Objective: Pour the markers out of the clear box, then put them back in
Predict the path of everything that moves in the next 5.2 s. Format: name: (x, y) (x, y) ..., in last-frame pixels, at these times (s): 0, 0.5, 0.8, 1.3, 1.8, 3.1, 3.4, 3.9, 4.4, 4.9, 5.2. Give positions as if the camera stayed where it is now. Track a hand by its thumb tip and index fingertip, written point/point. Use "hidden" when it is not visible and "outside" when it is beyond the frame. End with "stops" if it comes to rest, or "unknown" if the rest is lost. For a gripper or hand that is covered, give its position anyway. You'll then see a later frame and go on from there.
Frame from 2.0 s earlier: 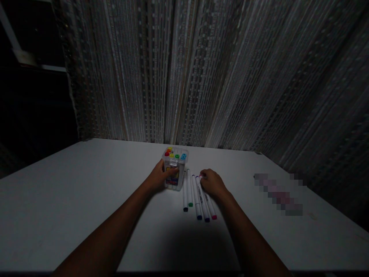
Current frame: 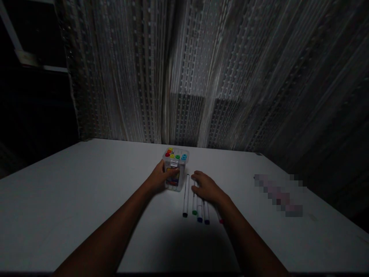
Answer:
white marker with black cap: (186, 195) (186, 195) (186, 195) (188, 197) (193, 198) stops
white marker with green cap: (194, 197) (199, 200) (198, 201) stops
white marker with pink cap: (217, 207) (217, 207) (217, 207) (217, 207) (217, 207) (211, 205) (212, 205) (214, 206) (214, 205) (212, 191) (207, 140)
left hand: (179, 169)/(176, 161) (179, 169)/(176, 161) (179, 169)/(176, 161) (179, 168)/(175, 160) (179, 169)/(175, 161) (177, 168)/(174, 160) (178, 168)/(174, 160) (178, 168)/(175, 161) (179, 169)/(175, 161) (177, 173)/(177, 167) (173, 179)/(179, 163)
right hand: (193, 187)/(190, 177) (197, 183)/(191, 176) (195, 186)/(192, 178) (187, 188)/(183, 180) (198, 179)/(195, 174) (204, 179)/(202, 177) (207, 178)/(203, 175) (207, 180)/(203, 176) (207, 181)/(204, 178) (208, 165)/(205, 162) (215, 124)/(212, 121)

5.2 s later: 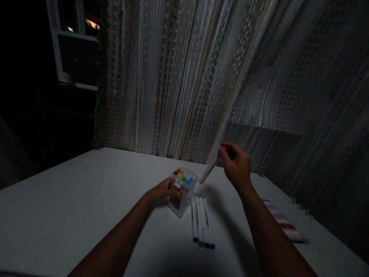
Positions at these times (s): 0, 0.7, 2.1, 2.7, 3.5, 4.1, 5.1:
clear plastic marker box: (182, 194) (177, 195) (174, 194) stops
white marker with pink cap: (212, 163) (179, 178) (176, 186) (176, 186) (177, 185) (178, 191) hidden
left hand: (179, 194)/(184, 179) (180, 178)/(180, 166) (173, 168)/(179, 169) stops
right hand: (219, 148)/(217, 145) (179, 170)/(176, 170) (177, 178)/(177, 166) (180, 174)/(178, 168) (181, 171)/(177, 165) (182, 169)/(179, 163) (174, 165)/(174, 176)

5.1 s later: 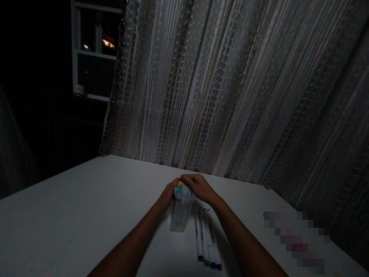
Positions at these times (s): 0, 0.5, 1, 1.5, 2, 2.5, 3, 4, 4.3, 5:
left hand: (179, 178)/(185, 183) (180, 178)/(185, 183) (179, 177)/(187, 183) (180, 177)/(186, 183) (180, 181)/(183, 177) (180, 180)/(183, 179) (180, 179)/(183, 178) (181, 178)/(186, 177) (181, 178)/(186, 177) (176, 178)/(181, 176)
right hand: (181, 176)/(181, 188) (184, 180)/(183, 184) (185, 184)/(183, 181) (180, 178)/(188, 185) (182, 182)/(181, 186) (182, 182)/(185, 187) (188, 184)/(187, 185) (186, 181)/(188, 183) (184, 181)/(184, 186) (179, 191)/(188, 176)

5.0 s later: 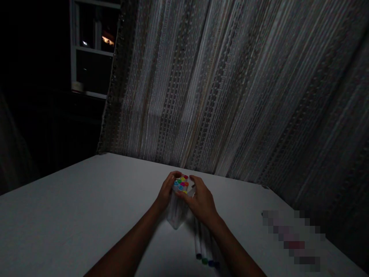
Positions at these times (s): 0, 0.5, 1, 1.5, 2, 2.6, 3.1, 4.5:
white marker with pink cap: (182, 197) (184, 196) (187, 196) hidden hidden hidden hidden (188, 205)
left hand: (175, 177)/(180, 175) (178, 176)/(181, 177) (177, 175)/(180, 178) (177, 176)/(179, 182) stops
right hand: (177, 190)/(187, 175) (186, 178)/(185, 173) (191, 179)/(185, 174) (186, 187)/(180, 180) (188, 185)/(184, 178) (180, 188)/(176, 185) (179, 188)/(177, 189) (197, 187)/(191, 179)

